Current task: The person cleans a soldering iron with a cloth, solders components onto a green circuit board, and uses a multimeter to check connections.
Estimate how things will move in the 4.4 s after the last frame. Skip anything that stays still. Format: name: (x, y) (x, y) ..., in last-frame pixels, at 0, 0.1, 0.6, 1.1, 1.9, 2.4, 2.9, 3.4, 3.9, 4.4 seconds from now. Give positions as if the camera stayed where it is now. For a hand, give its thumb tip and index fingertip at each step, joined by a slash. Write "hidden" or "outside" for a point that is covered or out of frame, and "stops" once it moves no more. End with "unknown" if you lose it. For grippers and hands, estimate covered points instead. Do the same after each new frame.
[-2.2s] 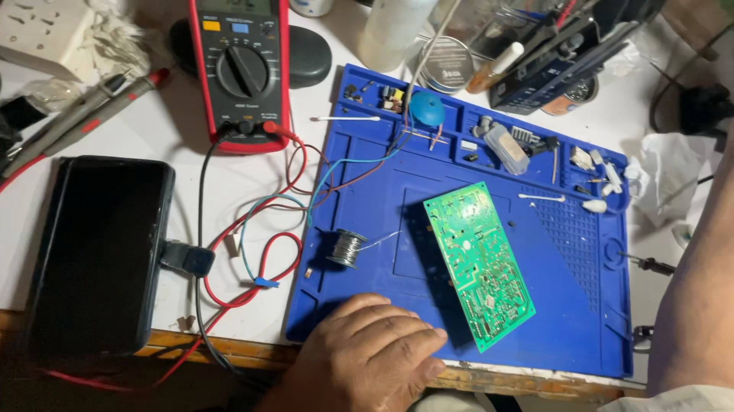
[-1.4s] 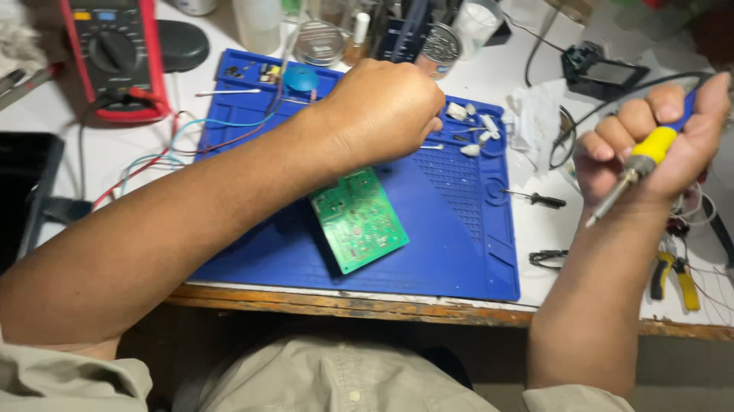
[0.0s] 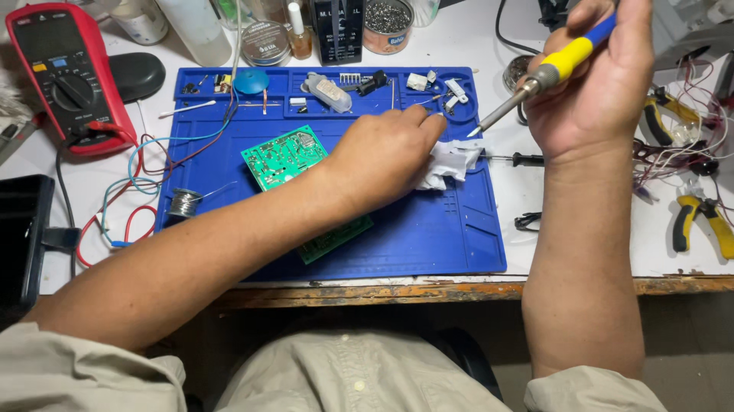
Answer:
yellow and blue soldering iron: (559, 68) (541, 76) (451, 118) (447, 140) (461, 158) (449, 166) (560, 128) (485, 157) (416, 228) (447, 247)
white cleaning cloth: (451, 162) (455, 161) (372, 197) (346, 229) (318, 229) (322, 215) (244, 184) (165, 109) stops
green circuit board: (300, 183) (300, 183) (300, 183) (300, 183) (300, 183) (300, 183) (300, 183) (300, 183) (289, 192) (274, 186)
left hand: (423, 159)/(428, 145) (428, 191)/(426, 167) (348, 195)/(355, 181) (312, 245)/(324, 192) (287, 225)/(292, 195) (300, 223)/(298, 200) (233, 197)/(222, 184) (322, 278)/(251, 188) (293, 273)/(256, 207) (206, 216)/(189, 204)
right hand: outside/(578, 23) outside/(560, 31) (528, 27)/(472, 78) (493, 88)/(477, 98) (514, 125)/(499, 132) (508, 138)/(493, 137) (567, 131)/(561, 123) (517, 195)/(499, 186) (458, 228)/(439, 232) (486, 263)/(469, 241)

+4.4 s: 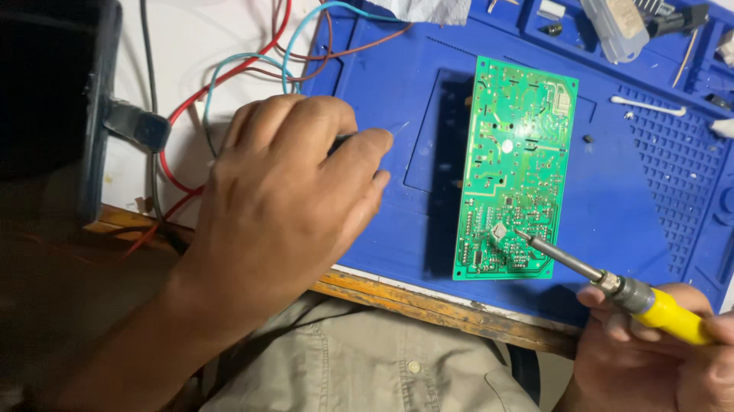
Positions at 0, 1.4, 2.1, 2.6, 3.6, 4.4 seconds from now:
yellow and blue soldering iron: (656, 309) (632, 286) (623, 279) (621, 278) (610, 276) (613, 278)
spool of solder wire: (339, 145) (409, 213) (415, 212) (415, 212) hidden hidden
left hand: (377, 166)/(374, 149) (417, 222)/(436, 239) (430, 225)/(440, 235) (432, 220)/(436, 235) (425, 220)/(429, 236) (417, 218)/(425, 238)
right hand: (724, 364)/(718, 330) (682, 308)/(646, 309) (673, 324)/(659, 279) (666, 320)/(644, 280) (659, 313)/(636, 275) (658, 319)/(634, 278)

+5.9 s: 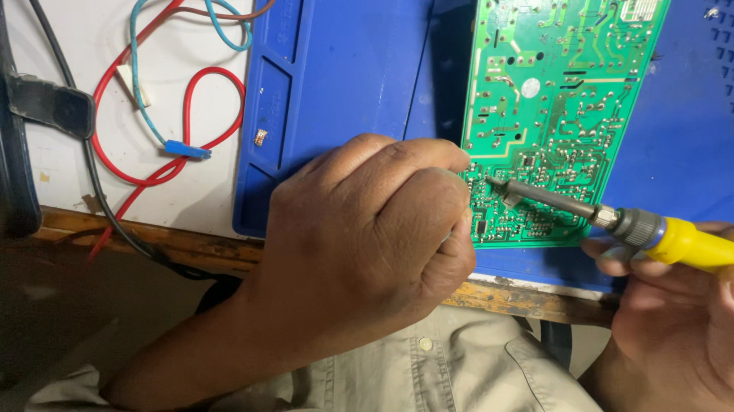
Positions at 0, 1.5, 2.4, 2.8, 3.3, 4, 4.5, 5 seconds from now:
left hand: (430, 201)/(428, 224) (436, 204)/(430, 226) (440, 209)/(432, 228) (445, 209)/(436, 226) (442, 203)/(434, 231) (443, 205)/(435, 229) (441, 200)/(434, 231) (437, 201)/(436, 230)
right hand: (727, 285)/(688, 236) (717, 272)/(671, 257) (730, 268)/(700, 230) (733, 281)/(690, 237) (730, 277)/(673, 252) (687, 263)/(675, 250) (659, 260)/(667, 243) (722, 279)/(677, 254)

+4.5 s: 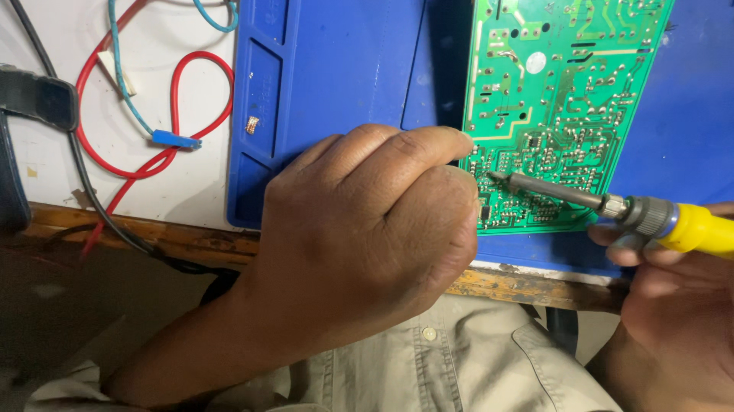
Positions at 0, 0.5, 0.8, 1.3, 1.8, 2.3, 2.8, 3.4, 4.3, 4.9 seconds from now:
yellow and blue soldering iron: (682, 227) (683, 230) (681, 229) (681, 232) (681, 234) (682, 233) (683, 237) (683, 234) (687, 235) (683, 242)
left hand: (439, 188)/(431, 221) (435, 189)/(434, 219) (437, 186)/(434, 219) (438, 190)/(438, 220) (441, 187)/(440, 215) (440, 185)/(441, 216) (437, 186)/(440, 222) (441, 185)/(440, 219) (452, 178)/(447, 216) (451, 180)/(447, 216)
right hand: (668, 245)/(676, 226) outside/(686, 237) (728, 263)/(679, 240) (713, 258)/(688, 232) (703, 257)/(691, 224) (665, 258)/(642, 247) (684, 264)/(660, 253) (718, 266)/(698, 229) (670, 244)/(619, 240) (655, 257)/(620, 245)

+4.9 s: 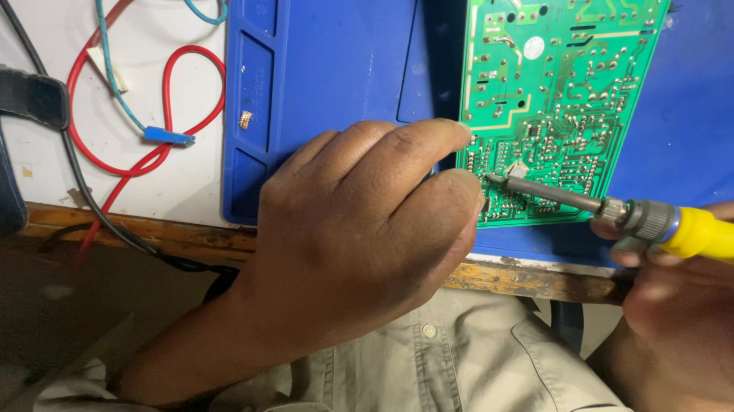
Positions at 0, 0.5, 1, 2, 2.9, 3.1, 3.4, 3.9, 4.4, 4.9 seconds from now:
yellow and blue soldering iron: (686, 231) (687, 231) (689, 230) (673, 275) (701, 238) (694, 229) (691, 228) stops
left hand: (443, 171)/(439, 207) (441, 171)/(438, 208) (447, 168)/(444, 204) (438, 173)/(432, 205) (449, 171)/(443, 199) (446, 175)/(442, 194) (449, 155)/(437, 192) (444, 150)/(435, 193) (442, 145)/(435, 189) (444, 143)/(440, 187)
right hand: (658, 247)/(622, 236) (665, 253)/(616, 237) (691, 226)/(601, 238) (720, 333)/(666, 288) outside outside outside/(729, 235) outside/(699, 228) outside outside/(729, 213)

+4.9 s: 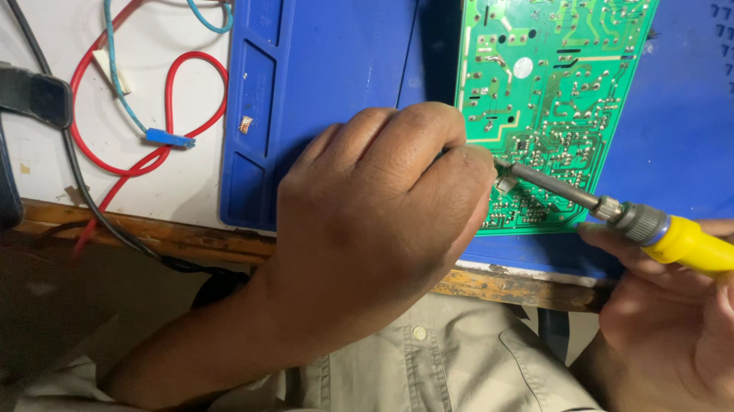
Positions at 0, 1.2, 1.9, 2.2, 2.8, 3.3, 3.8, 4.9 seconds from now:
yellow and blue soldering iron: (674, 239) (635, 254) (722, 251) (672, 242) (655, 255) stops
left hand: (445, 157)/(440, 200) (557, 321)/(556, 312) (522, 217)/(484, 230) (471, 198)/(437, 228) (449, 182)/(429, 216) (455, 184)/(434, 213) (453, 185)/(431, 213) (451, 190)/(432, 214)
right hand: (733, 297)/(710, 231) (649, 332)/(577, 271) (713, 335)/(673, 224) outside (729, 324)/(716, 264) (723, 324)/(703, 266) (721, 307)/(707, 265) (722, 318)/(704, 263)

